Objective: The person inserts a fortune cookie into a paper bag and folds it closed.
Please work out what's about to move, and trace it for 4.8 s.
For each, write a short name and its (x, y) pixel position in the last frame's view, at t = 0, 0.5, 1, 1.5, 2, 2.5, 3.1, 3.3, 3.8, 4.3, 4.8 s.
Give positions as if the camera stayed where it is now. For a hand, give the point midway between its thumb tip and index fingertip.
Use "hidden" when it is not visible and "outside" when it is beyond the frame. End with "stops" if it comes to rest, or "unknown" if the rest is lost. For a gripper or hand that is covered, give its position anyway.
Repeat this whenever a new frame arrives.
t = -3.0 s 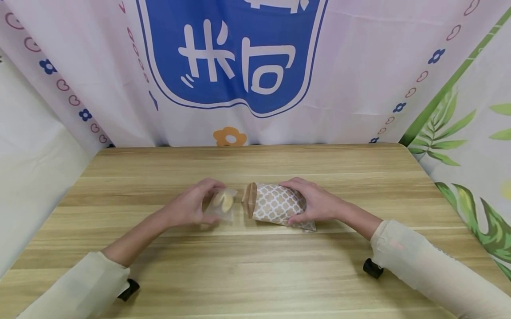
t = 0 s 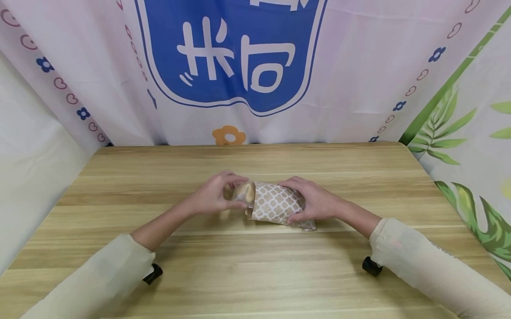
left hand: (241, 194) (243, 198) (245, 199) (245, 204) (246, 201) (237, 201) (236, 199) (237, 198) (239, 198) (241, 198) (244, 201)

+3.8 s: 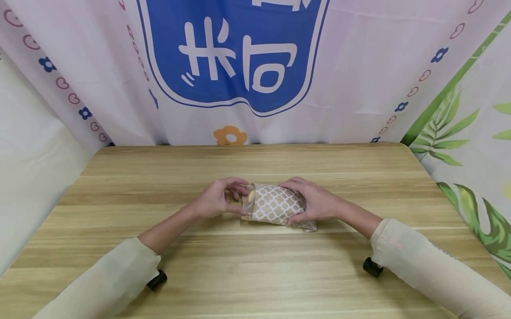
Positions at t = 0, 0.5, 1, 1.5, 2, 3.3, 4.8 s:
left hand: (240, 199) (243, 198) (245, 201) (244, 197) (246, 197) (247, 198) (229, 194)

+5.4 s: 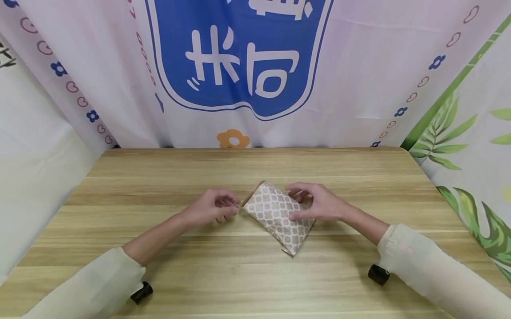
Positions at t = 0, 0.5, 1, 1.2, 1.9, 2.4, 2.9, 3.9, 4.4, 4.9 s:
brown and white patterned paper bag: (279, 216) (278, 218) (278, 218) (276, 217) (273, 212) (269, 199) (268, 190) (266, 189) stops
left hand: (231, 208) (235, 207) (242, 199) (244, 197) (250, 188) (252, 179) (249, 179) (250, 185) (251, 186) (253, 178)
right hand: (281, 202) (281, 202) (279, 201) (277, 199) (276, 190) (275, 182) (277, 179) (276, 184) (274, 184) (274, 175)

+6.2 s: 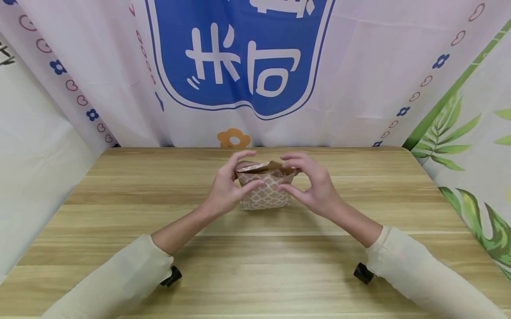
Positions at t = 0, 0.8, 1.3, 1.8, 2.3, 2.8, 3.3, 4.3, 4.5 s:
brown and white patterned paper bag: (265, 188) (265, 189) (265, 188) (265, 189) (265, 190) (266, 191) (267, 196) stops

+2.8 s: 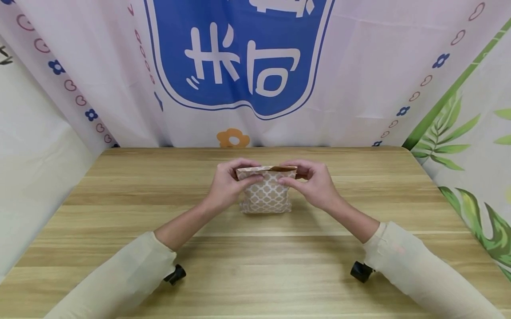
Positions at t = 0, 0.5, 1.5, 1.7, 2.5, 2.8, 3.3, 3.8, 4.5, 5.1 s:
brown and white patterned paper bag: (266, 191) (267, 197) (265, 199) (266, 200) (267, 207) (268, 208) (268, 210) stops
left hand: (254, 173) (254, 174) (253, 174) (252, 174) (249, 174) (249, 174) (248, 173) (247, 174) stops

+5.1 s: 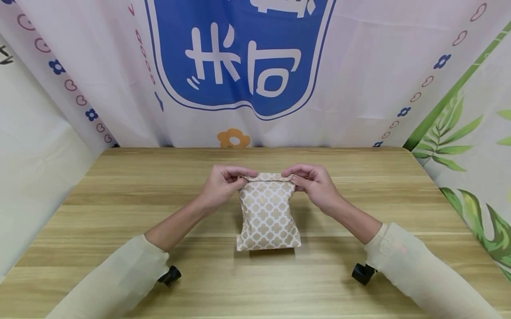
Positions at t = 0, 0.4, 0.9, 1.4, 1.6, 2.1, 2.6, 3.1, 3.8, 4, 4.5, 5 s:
left hand: (245, 177) (244, 176) (249, 177) (248, 176) (249, 175) (260, 177) (269, 179) (270, 182) (265, 184) (262, 184) (254, 184) (253, 183)

